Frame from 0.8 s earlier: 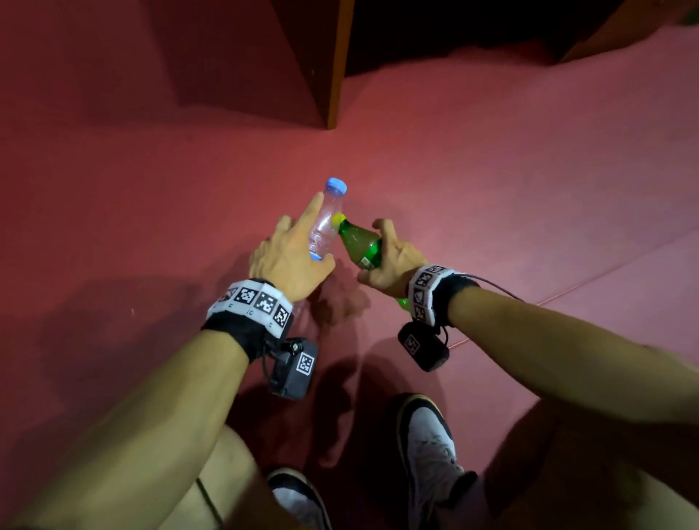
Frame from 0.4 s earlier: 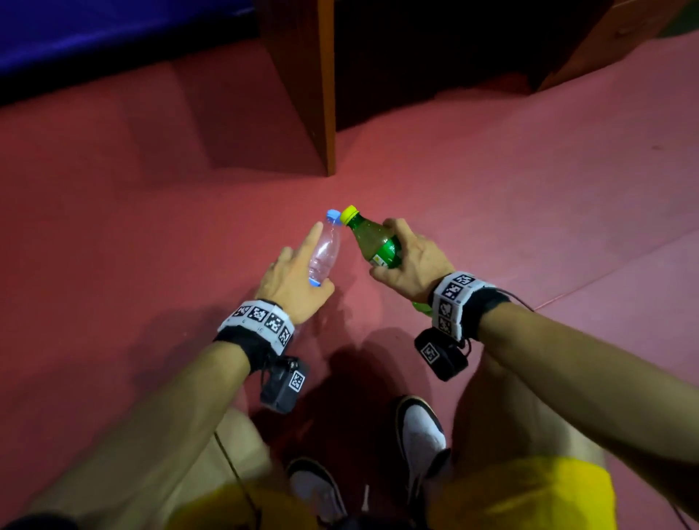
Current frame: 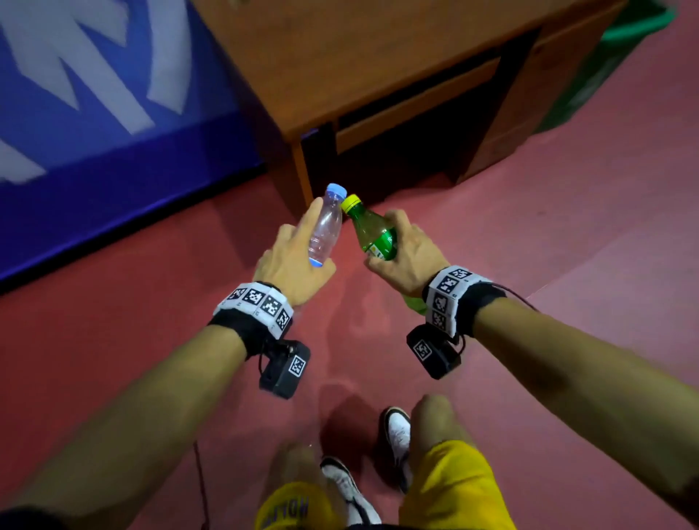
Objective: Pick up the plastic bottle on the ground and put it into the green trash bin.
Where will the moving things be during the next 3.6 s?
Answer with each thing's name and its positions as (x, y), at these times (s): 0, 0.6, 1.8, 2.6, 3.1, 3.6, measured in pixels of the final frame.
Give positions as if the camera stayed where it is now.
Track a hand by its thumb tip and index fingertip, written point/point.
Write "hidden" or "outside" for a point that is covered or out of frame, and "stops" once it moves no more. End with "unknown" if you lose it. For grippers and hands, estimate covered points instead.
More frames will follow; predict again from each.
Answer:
clear plastic bottle with blue cap: (321, 243) outside outside outside outside outside
green plastic bottle with yellow cap: (379, 240) outside outside outside outside outside
left hand: (330, 262)/(317, 200) outside outside outside outside outside
right hand: (368, 258)/(383, 223) (653, 4)/outside outside outside outside outside

